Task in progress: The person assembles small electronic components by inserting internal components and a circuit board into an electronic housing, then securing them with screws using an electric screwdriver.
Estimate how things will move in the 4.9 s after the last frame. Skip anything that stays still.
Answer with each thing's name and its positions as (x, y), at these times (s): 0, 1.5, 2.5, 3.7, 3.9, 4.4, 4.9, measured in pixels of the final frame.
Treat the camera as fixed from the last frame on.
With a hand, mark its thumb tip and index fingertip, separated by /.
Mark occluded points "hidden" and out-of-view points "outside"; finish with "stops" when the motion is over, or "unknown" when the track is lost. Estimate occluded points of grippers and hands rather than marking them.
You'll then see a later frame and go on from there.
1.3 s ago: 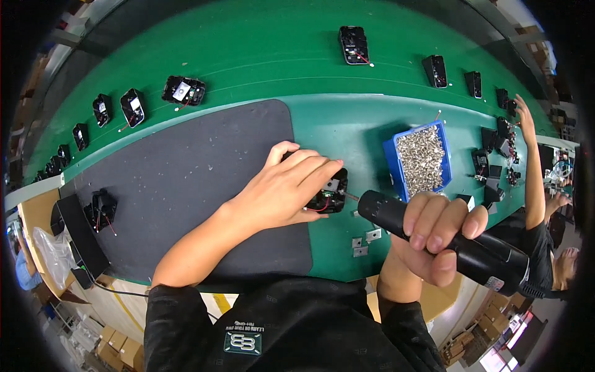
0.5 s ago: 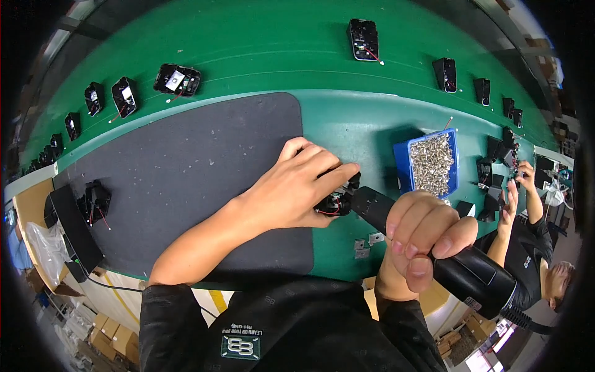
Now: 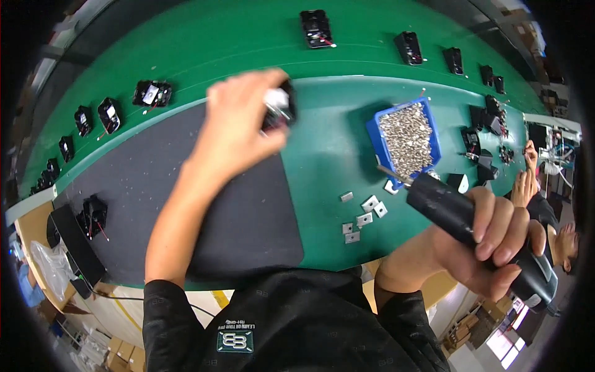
black electric screwdriver: (479, 232) (495, 202) (497, 196) (504, 235) (503, 239) (483, 238) (433, 191)
black electronic housing: (277, 105) (180, 86) stops
black electronic housing: (316, 29) (316, 29) (290, 50) (318, 147) (318, 147) (317, 153) (316, 157)
small square metal plate: (370, 203) (368, 193) (290, 45) (319, 148) stops
left hand: (273, 128)/(280, 75) (344, 200)/(346, 191) (278, 50)/(274, 37) (393, 187)/(413, 166) (391, 197)/(411, 176) (334, 201)/(358, 147) (317, 181)/(328, 128)
right hand: (503, 276)/(535, 241) (507, 212)/(528, 181) (513, 213)/(529, 180) (522, 272)/(545, 238) (521, 274)/(544, 240) (493, 269)/(519, 228) (427, 195)/(456, 157)

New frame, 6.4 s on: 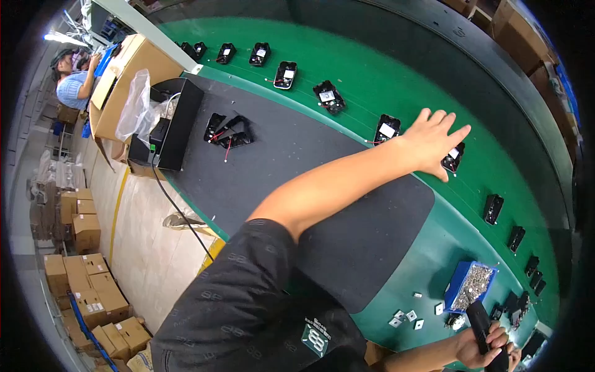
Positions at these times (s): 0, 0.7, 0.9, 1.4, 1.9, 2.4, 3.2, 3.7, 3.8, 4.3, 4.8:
black electric screwdriver: (485, 337) (482, 342) (486, 346) (492, 342) (491, 347) (486, 354) (487, 348) (488, 352) (488, 353) (489, 355) (490, 361)
black electronic housing: (452, 156) (470, 166) stops
black electronic housing: (218, 129) (278, 158) (393, 212) (435, 220) (415, 274) (421, 276) (421, 276) (419, 274) (423, 275) (432, 265) hidden
pair of black housings with red wires: (234, 131) (295, 164) (413, 226) (471, 253) stops
small square metal plate: (454, 153) (469, 163) stops
small square metal plate: (411, 315) (411, 315) (411, 315) (411, 315) (411, 315) (415, 302) (421, 278) (423, 274) (427, 275) hidden hidden
left hand: (444, 173)/(462, 137) (286, 169)/(292, 141) (395, 234)/(416, 209) (433, 229)/(453, 215) (413, 273)/(427, 261) (400, 314)/(409, 310) (409, 275)/(413, 270) (414, 272)/(426, 261) (417, 273)/(432, 262) (453, 301)/(466, 297) (454, 294)/(462, 289)
right hand: (494, 356)/(501, 348) (485, 357)/(504, 348) (486, 355)/(505, 350) (493, 347)/(511, 340) (495, 350)/(511, 343) (490, 360)/(510, 351) (490, 355)/(509, 346) (490, 363)/(509, 352) (490, 366)/(509, 354) outside/(509, 359) outside/(505, 368)

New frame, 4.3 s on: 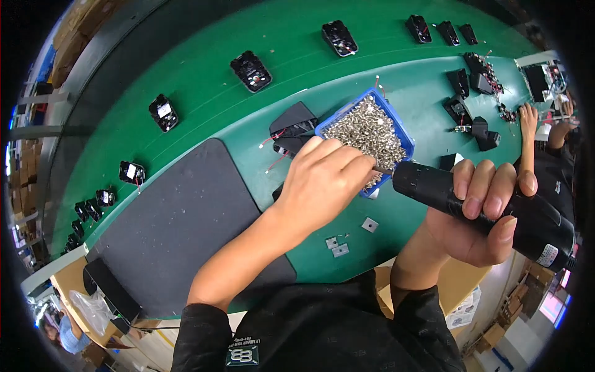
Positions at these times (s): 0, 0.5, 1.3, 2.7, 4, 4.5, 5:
black electric screwdriver: (482, 209) (493, 218) (483, 261) (382, 219) (473, 171) (479, 172) (472, 174)
black electronic housing: (279, 193) hidden hidden (301, 200) (185, 136) stops
left hand: (365, 179)/(370, 161) (358, 171)/(358, 158) (356, 215)/(352, 193) (312, 222)/(312, 174) (237, 168)/(220, 131) (343, 251)/(346, 236) (345, 255)/(358, 240)
right hand: (510, 242)/(533, 174) (517, 255)/(541, 200) (505, 318)/(544, 264) (377, 236)/(407, 195) (477, 155)/(496, 122) (493, 175)/(516, 137) (490, 175)/(504, 136)

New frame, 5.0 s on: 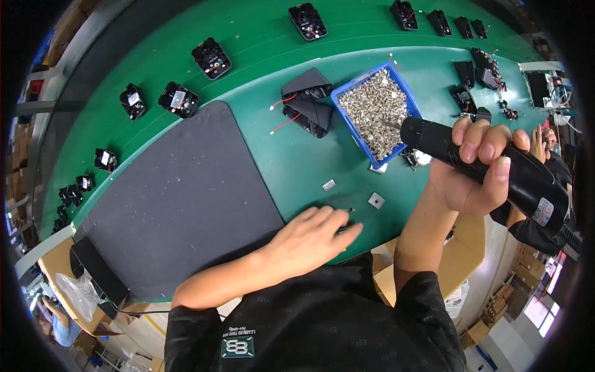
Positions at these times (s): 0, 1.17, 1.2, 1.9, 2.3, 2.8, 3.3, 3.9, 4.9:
black electric screwdriver: (483, 169) (478, 162) (479, 162) (478, 215) (463, 247) (453, 252) (429, 232) (391, 208) (396, 222)
black electronic housing: (211, 58) (206, 66) (205, 66) (298, 190) (298, 173) (298, 173) (298, 173) (307, 186) (310, 175)
small square metal plate: hidden (205, 61) (204, 60) (297, 185) hidden hidden hidden hidden (309, 168)
left hand: (336, 242)/(351, 226) (202, 65)/(192, 59) (202, 63)/(193, 55) (301, 198)/(301, 163) (328, 207)/(331, 193) (321, 211)/(331, 187) (310, 213)/(315, 184) (308, 214)/(310, 159) (305, 200)/(309, 147)
right hand: (502, 173)/(520, 135) (491, 172)/(506, 133) (490, 172)/(506, 133) (506, 265)/(537, 211) (478, 304)/(521, 255) (475, 309)/(511, 265) (440, 285)/(472, 235) (391, 241)/(417, 196) (391, 263)/(430, 224)

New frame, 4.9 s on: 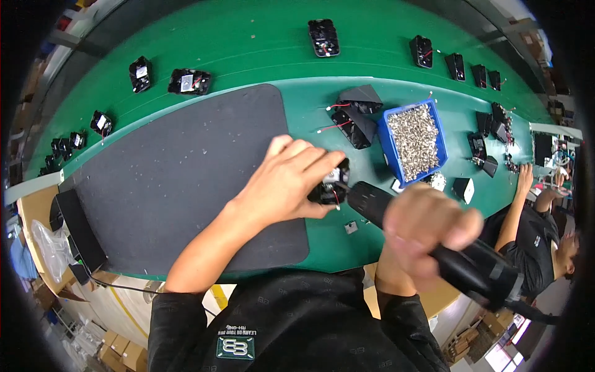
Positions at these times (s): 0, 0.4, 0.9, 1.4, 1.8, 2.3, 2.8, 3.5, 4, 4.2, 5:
black electric screwdriver: (432, 240) (499, 212) (494, 194) (501, 212) (499, 231) (501, 222) (502, 227) (495, 240) (493, 244) (485, 248) (467, 254)
black electronic housing: (332, 181) (238, 64) (203, 67) stops
black electronic housing: (324, 38) (324, 38) (324, 38) (324, 38) (324, 38) (324, 38) (291, 39) (311, 166) (308, 165) (313, 163) (313, 163)
small square metal plate: (334, 175) (241, 61) (207, 63) stops
small square metal plate: (392, 219) (392, 219) (392, 219) (363, 144) (326, 76) (295, 40) (289, 33) (307, 160) (306, 157) (313, 159) (313, 159)
left hand: (319, 206)/(339, 154) (235, 87)/(235, 38) (373, 234)/(377, 226) (381, 223)/(386, 215) (320, 85)/(317, 80) (289, 43)/(284, 37) (288, 37)/(282, 24) (305, 166)/(298, 155) (310, 160)/(304, 136) (317, 180)/(311, 130) (338, 214)/(344, 200)
right hand: (422, 276)/(460, 245) (508, 211)/(530, 187) (495, 193)/(517, 166) (510, 231)/(534, 195) (512, 259)/(532, 230) (506, 243)/(525, 212) (507, 251)/(529, 215) (504, 267)/(527, 228) (504, 277)/(528, 239) (499, 293)/(526, 253) (486, 303)/(516, 258)

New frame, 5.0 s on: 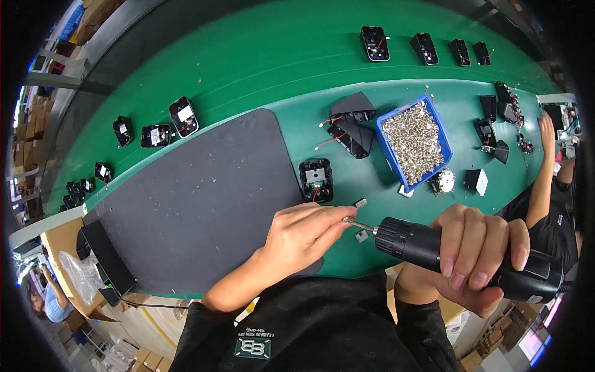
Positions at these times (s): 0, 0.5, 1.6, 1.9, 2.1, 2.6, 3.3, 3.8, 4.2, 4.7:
black electric screwdriver: (467, 258) (462, 254) (411, 195) (409, 198) (410, 208) (507, 198) (500, 174) (510, 182) stops
black electronic housing: (316, 179) (316, 179) (322, 180) (320, 180) (322, 179) (261, 105) (251, 86) stops
small square metal plate: (316, 175) (316, 175) hidden hidden hidden (255, 100) (251, 84) stops
small square metal plate: (405, 192) (405, 192) (405, 192) (405, 192) (405, 192) (405, 192) (401, 187) (399, 184) (400, 189) (390, 199)
left hand: (345, 225)/(349, 211) (344, 230)/(348, 218) (326, 204)/(328, 152) (326, 201)/(329, 153) (328, 200)/(332, 152) (271, 125)/(251, 81) (400, 223)/(417, 203) (386, 218)/(399, 196) (384, 211)/(394, 194) (381, 207)/(380, 194)
right hand: (489, 307)/(521, 257) (477, 304)/(508, 250) (398, 211)/(430, 173) (368, 207)/(406, 182) (357, 213)/(395, 193) (524, 213)/(545, 174) (515, 182)/(534, 146) (525, 193)/(543, 153) (520, 184)/(537, 145) (522, 189)/(536, 153)

